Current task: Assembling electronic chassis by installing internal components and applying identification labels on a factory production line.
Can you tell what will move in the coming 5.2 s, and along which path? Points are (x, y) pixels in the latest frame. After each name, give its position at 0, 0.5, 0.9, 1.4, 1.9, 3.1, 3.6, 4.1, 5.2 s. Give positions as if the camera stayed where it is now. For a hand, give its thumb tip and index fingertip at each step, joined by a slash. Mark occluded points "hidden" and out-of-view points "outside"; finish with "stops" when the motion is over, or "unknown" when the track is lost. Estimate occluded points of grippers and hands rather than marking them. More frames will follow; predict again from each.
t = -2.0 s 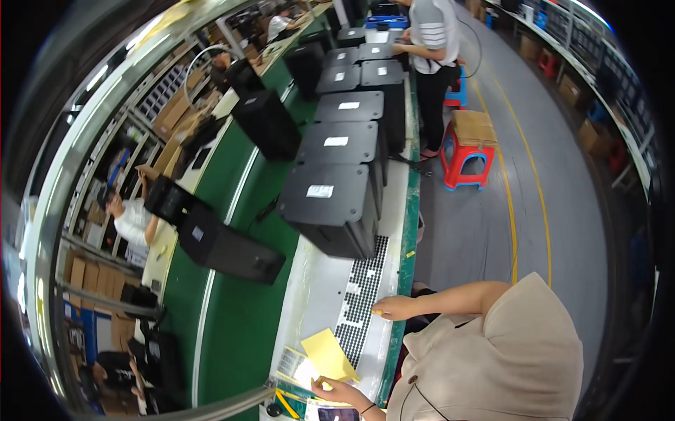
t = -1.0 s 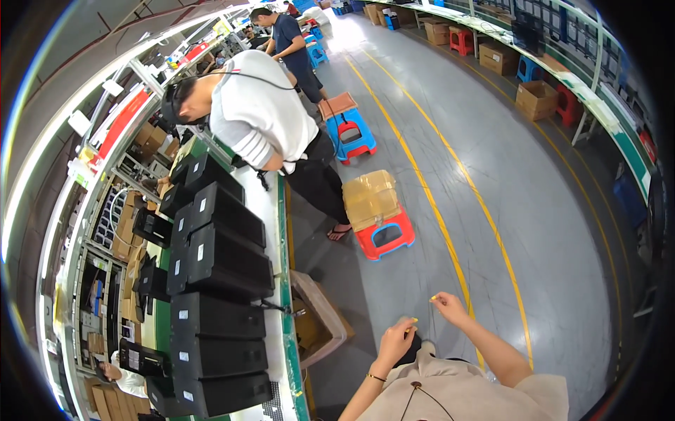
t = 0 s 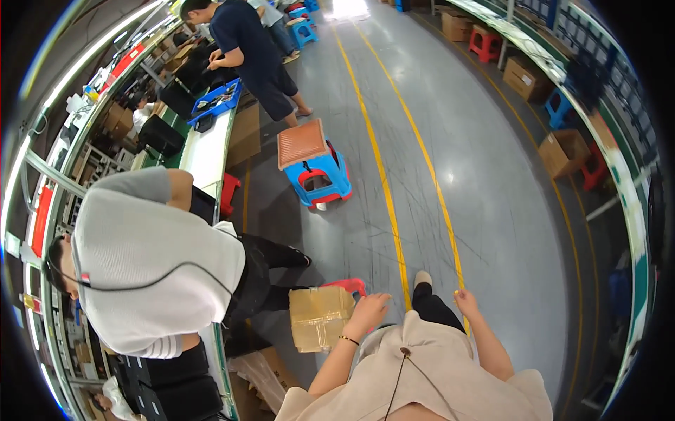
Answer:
handful of small black plugs: hidden hidden hidden hidden hidden (207, 125) (188, 113) (232, 143) (326, 420)
left hand: (389, 308)/(390, 298) (347, 239)/(343, 232) (291, 206)/(287, 204) (274, 211)/(271, 214) (278, 212)/(277, 217) (206, 210)/(202, 203) (246, 210)/(252, 217) (348, 230)/(348, 236) (433, 359)/(433, 363)
right hand: (452, 296)/(455, 296) (369, 197)/(370, 198) (284, 157)/(285, 158) (220, 130)/(222, 130) (209, 131)/(209, 127) (204, 126)/(208, 124) (188, 108)/(191, 112) (228, 155)/(234, 149) outside

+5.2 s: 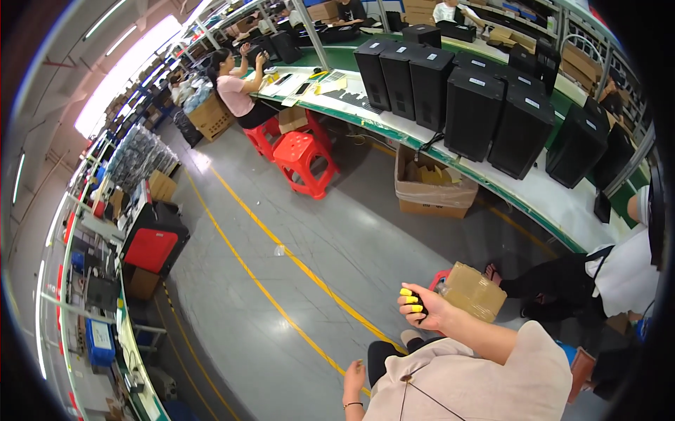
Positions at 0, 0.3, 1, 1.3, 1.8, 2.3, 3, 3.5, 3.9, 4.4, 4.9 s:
handful of small black plugs: (420, 305) (353, 236) (322, 108) (329, 86) (334, 75) (332, 75) stops
left hand: (364, 367)/(360, 362) (323, 346)/(322, 346) (292, 220)/(292, 223) (295, 186)/(295, 190) (287, 160)/(288, 162) (285, 155)/(287, 157) (285, 154)/(287, 156) (284, 154)/(285, 157) (285, 144)/(287, 146) (300, 150)/(302, 151) (299, 161)/(296, 157)
right hand: (404, 284)/(411, 295) (347, 220)/(352, 230) (325, 104)/(325, 108) (333, 84)/(332, 87) (341, 74)/(338, 76) (338, 71)/(337, 75) (338, 73)/(338, 76) (338, 71)/(339, 75) (341, 74)/(340, 76) (340, 75)/(337, 78) (352, 94)/(347, 94)

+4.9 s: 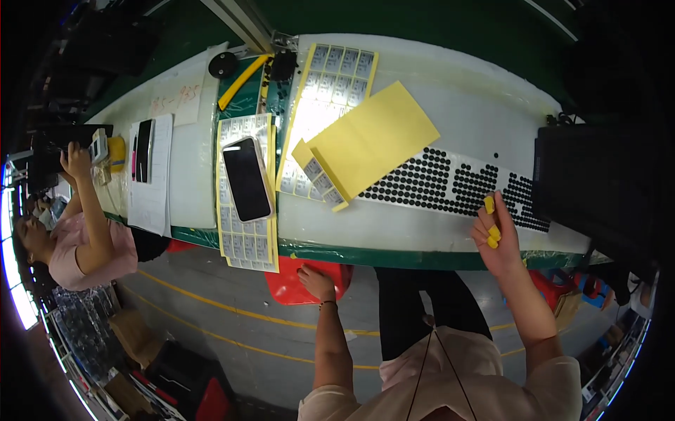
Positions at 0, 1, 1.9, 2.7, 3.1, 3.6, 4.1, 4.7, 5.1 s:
red plastic stool: (306, 282) (375, 290) hidden hidden (391, 273) stops
small black round plug: hidden hidden hidden (542, 292) (564, 274) (602, 236) hidden hidden hidden
left hand: (319, 274)/(303, 268) (382, 303)/(373, 298) (437, 294)/(442, 294) (538, 288)/(543, 288) (556, 269)/(567, 273) (579, 94)/(579, 91) (574, 103)/(574, 103) (569, 104)/(567, 103) (598, 160)/(606, 149)
right hand: (497, 195)/(488, 205) (541, 255)/(535, 268) (512, 253)/(512, 238) (542, 299)/(538, 292) (565, 280)/(563, 272) (598, 238)/(601, 244) (600, 239)/(604, 241) (600, 238)/(600, 237) (595, 270)/(598, 250)

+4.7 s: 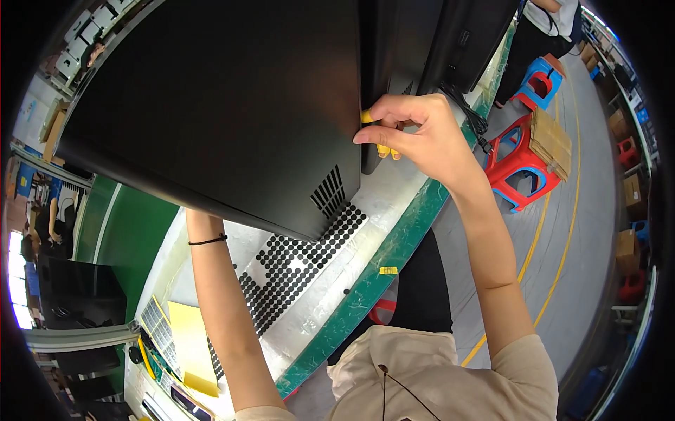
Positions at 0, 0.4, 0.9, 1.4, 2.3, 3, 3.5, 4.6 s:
small black round plug: hidden hidden hidden (381, 246) (380, 256) (363, 188) (361, 186) hidden
left hand: (190, 157)/(207, 141) (158, 211)/(147, 193) (365, 251)/(358, 247) (370, 254)/(362, 248) (368, 263)/(367, 258) (176, 238)/(167, 225) (209, 200)/(210, 190) (193, 139)/(216, 126)
right hand: (360, 139)/(369, 131) (429, 156)/(399, 135) (413, 247)/(386, 200) (393, 246)/(392, 194) (385, 257)/(385, 248) (376, 192)/(374, 187) (370, 190)/(374, 184) (366, 184)/(373, 173)

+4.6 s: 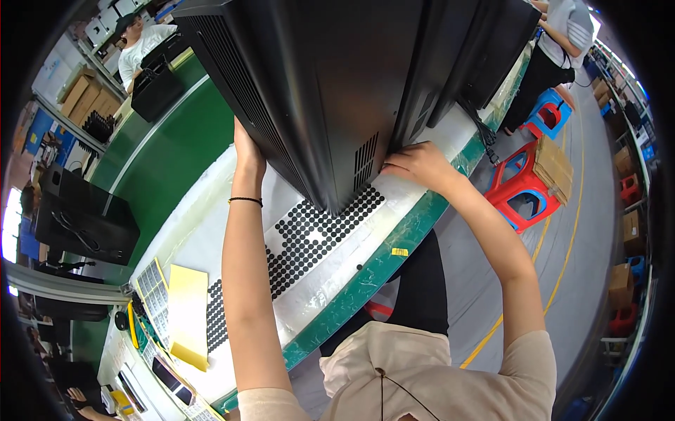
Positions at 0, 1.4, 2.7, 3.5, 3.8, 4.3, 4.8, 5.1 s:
small black round plug: hidden hidden hidden (340, 270) (353, 258) (411, 150) (446, 74) (444, 72)
left hand: (235, 106)/(255, 102) (166, 241)/(167, 240) (154, 292)/(141, 282) (334, 275)/(317, 257) (346, 262)/(331, 243) (377, 230)/(365, 212) (394, 250)/(383, 228) (386, 264)/(370, 235)
right hand: (387, 173)/(394, 165) (418, 183)/(419, 178) (378, 245)/(379, 240) (350, 272)/(354, 261) (363, 260)/(365, 251) (441, 127)/(445, 125) (452, 78)/(454, 76) (446, 77)/(445, 75)

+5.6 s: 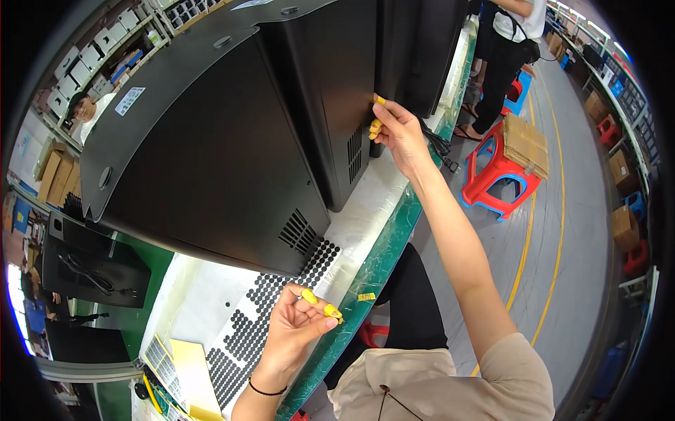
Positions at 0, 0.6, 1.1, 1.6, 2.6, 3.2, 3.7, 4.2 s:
small black round plug: hidden hidden hidden hidden (382, 294) (414, 190) (373, 167) (363, 162)
left hand: (335, 321)/(310, 301) (344, 317)/(321, 292) (329, 319)/(306, 294) (346, 299)/(320, 273) (376, 295)/(359, 268) (387, 121)/(423, 86) outside outside
right hand: (375, 107)/(367, 102) (373, 105)/(369, 102) (376, 108)/(369, 109) (389, 128)/(381, 120) (386, 299)/(399, 290) (418, 200)/(425, 193) (379, 170)/(382, 165) (369, 167)/(372, 163)

